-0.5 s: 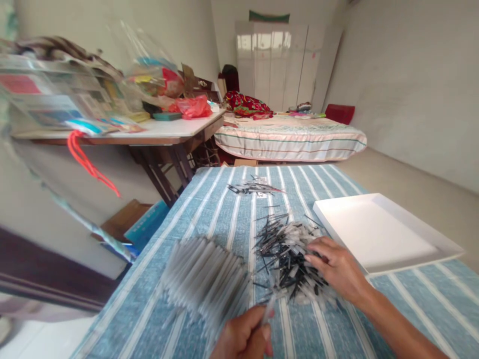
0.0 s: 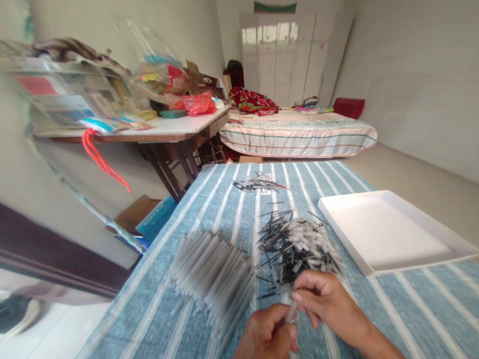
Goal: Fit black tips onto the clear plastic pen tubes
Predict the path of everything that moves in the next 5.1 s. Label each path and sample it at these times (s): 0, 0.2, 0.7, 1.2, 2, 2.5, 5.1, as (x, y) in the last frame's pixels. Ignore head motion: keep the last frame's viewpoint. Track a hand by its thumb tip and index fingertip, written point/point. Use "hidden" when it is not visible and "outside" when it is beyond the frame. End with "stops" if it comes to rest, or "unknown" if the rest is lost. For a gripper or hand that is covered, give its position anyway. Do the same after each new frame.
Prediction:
clear plastic pen tube: (292, 311) (291, 310) (231, 300) (259, 284) (291, 267) (288, 269) (276, 262)
left hand: (293, 326)/(301, 343) (284, 330)/(287, 354) (223, 295)/(218, 296) (238, 276)/(232, 260) (296, 265)/(296, 260) (291, 273)/(294, 284) (281, 267)/(284, 276)
right hand: (292, 295)/(299, 303) (302, 285)/(307, 295) (269, 335)/(274, 345) (324, 287)/(327, 266) (299, 267)/(303, 244) (295, 259)/(299, 240) unknown

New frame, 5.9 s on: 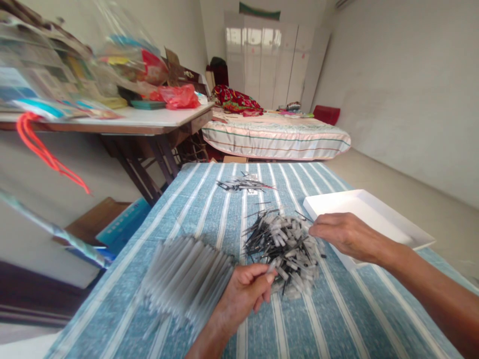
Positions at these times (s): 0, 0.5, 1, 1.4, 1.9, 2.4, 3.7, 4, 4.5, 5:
clear plastic pen tube: (269, 269) (273, 269) (264, 262) (262, 262) (263, 262) (262, 270) (278, 276) (281, 281) (281, 284) (282, 288)
small black pen tip: hidden hidden hidden hidden (304, 248) (325, 253) (299, 267) (288, 271) (289, 276) (289, 280)
left hand: (275, 275)/(279, 287) (275, 279)/(283, 280) (267, 268)/(273, 252) (264, 265)/(268, 246) (265, 264)/(269, 250) (265, 263)/(269, 248) (280, 278)/(289, 271) (284, 285)/(295, 282) (285, 287)/(296, 293) (286, 291)/(290, 304)

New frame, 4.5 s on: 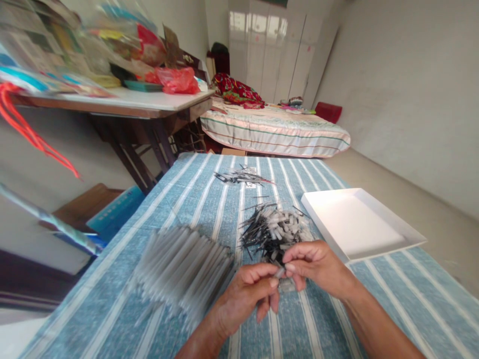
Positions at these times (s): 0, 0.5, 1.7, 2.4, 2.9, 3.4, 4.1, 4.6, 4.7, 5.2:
clear plastic pen tube: (276, 277) (277, 281) (263, 319) (265, 320) (268, 320) (281, 301) (283, 294) stops
small black pen tip: (284, 269) (284, 273) (296, 291) (297, 295) (297, 297) (294, 290) (292, 284) (290, 280) stops
left hand: (280, 280)/(291, 286) (281, 284)/(284, 296) (285, 303)/(288, 323) (285, 308)/(287, 328) (286, 314)/(288, 328) (285, 309)/(285, 320) (284, 304)/(287, 314) (285, 303)/(287, 313) (286, 303)/(287, 313) (291, 306)/(287, 323)
right hand: (285, 267)/(286, 268) (284, 272)/(287, 275) (294, 297)/(297, 303) (297, 302)/(297, 311) (298, 305)/(304, 315) (298, 301)/(293, 291) (292, 287)/(294, 291) (291, 279)/(300, 294) (291, 282)/(297, 291) (293, 272)/(300, 287)

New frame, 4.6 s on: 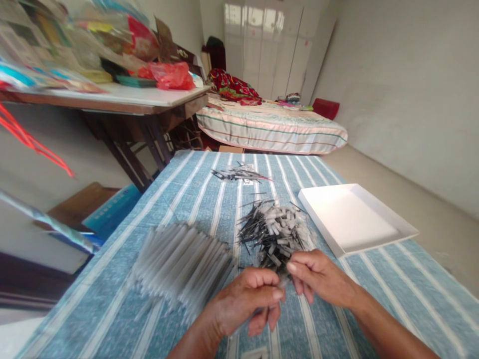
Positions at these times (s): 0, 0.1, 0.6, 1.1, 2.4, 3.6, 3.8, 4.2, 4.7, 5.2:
clear plastic pen tube: (280, 284) (280, 284) (281, 284) (257, 264) (238, 245) (255, 259) (254, 260) (253, 257) (327, 220) (334, 234)
small black pen tip: (287, 273) (287, 275) (289, 273) hidden (207, 242) (223, 245) (222, 246) (227, 246) (315, 208) hidden
thin black stem with gray cap: hidden hidden hidden hidden (282, 253) (278, 268) (276, 269) (275, 267) hidden hidden
left hand: (282, 295)/(283, 304) (282, 295)/(284, 304) (287, 298)/(284, 314) (264, 257)/(262, 267) (242, 242)/(238, 244) (258, 250)/(257, 261) (258, 252)/(257, 262) (263, 254)/(262, 262) (268, 258)/(270, 257) (266, 257)/(268, 256)
right hand: (288, 272)/(296, 286) (287, 275)/(293, 283) (289, 266)/(297, 280) (284, 245)/(281, 247) (286, 258)/(284, 257) (278, 271)/(283, 276) (277, 273)/(282, 278) (275, 275)/(284, 284) (337, 225)/(338, 234) (333, 233)/(334, 240)

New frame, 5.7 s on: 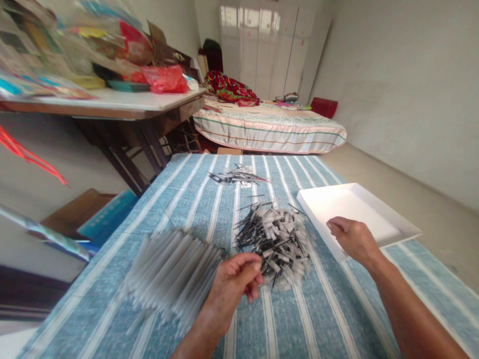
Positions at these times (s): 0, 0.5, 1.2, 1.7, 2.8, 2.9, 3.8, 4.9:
clear plastic pen tube: hidden hidden hidden hidden (248, 270) (249, 267) (252, 264) (241, 256)
thin black pen stem: hidden hidden hidden hidden hidden (272, 232) (281, 234) hidden
left hand: (261, 264)/(263, 262) (243, 256)/(242, 246) (230, 278)/(231, 283) (232, 278)/(234, 280) (252, 270)/(252, 278) (251, 268)/(253, 275) (252, 268)/(253, 272) (245, 262)/(248, 252)
right hand: (330, 226)/(325, 229) (280, 255)/(278, 258) (267, 245)/(264, 250) (266, 241)/(262, 241) (269, 253)/(261, 254) (276, 242)/(268, 241) (295, 221)/(298, 223) (277, 268)/(270, 274)

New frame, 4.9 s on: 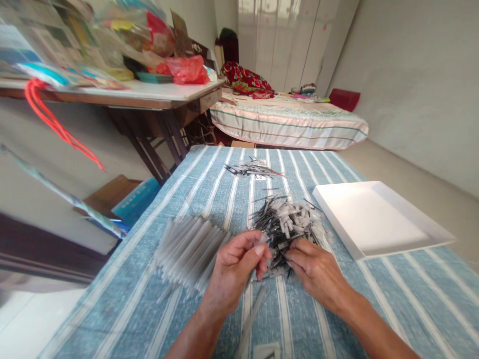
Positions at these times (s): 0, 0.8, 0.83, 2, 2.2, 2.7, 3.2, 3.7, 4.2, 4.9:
clear plastic pen tube: (261, 242) (263, 243) (263, 243) (265, 243) (268, 245) (272, 249) (280, 260) (282, 265) (285, 269) (285, 273)
small black pen tip: hidden hidden hidden hidden hidden (294, 249) (287, 255) (288, 261) (290, 265) (291, 269)
left hand: (265, 248)/(267, 239) (266, 248)/(269, 236) (267, 248)/(269, 236) (267, 249)/(271, 238) (271, 251)/(273, 238) (275, 257)/(279, 244) (282, 266)/(286, 258) (284, 269)/(289, 269) (286, 275)/(291, 275) (285, 278)/(288, 283)
right hand: (293, 257)/(286, 263) (313, 276)/(309, 283) (312, 278)/(309, 284) (313, 262)/(307, 263) (307, 257)/(297, 256) (299, 251)/(297, 256) (292, 254)/(287, 259) (296, 259)/(284, 269) (296, 262)/(289, 271) (295, 270)/(294, 277)

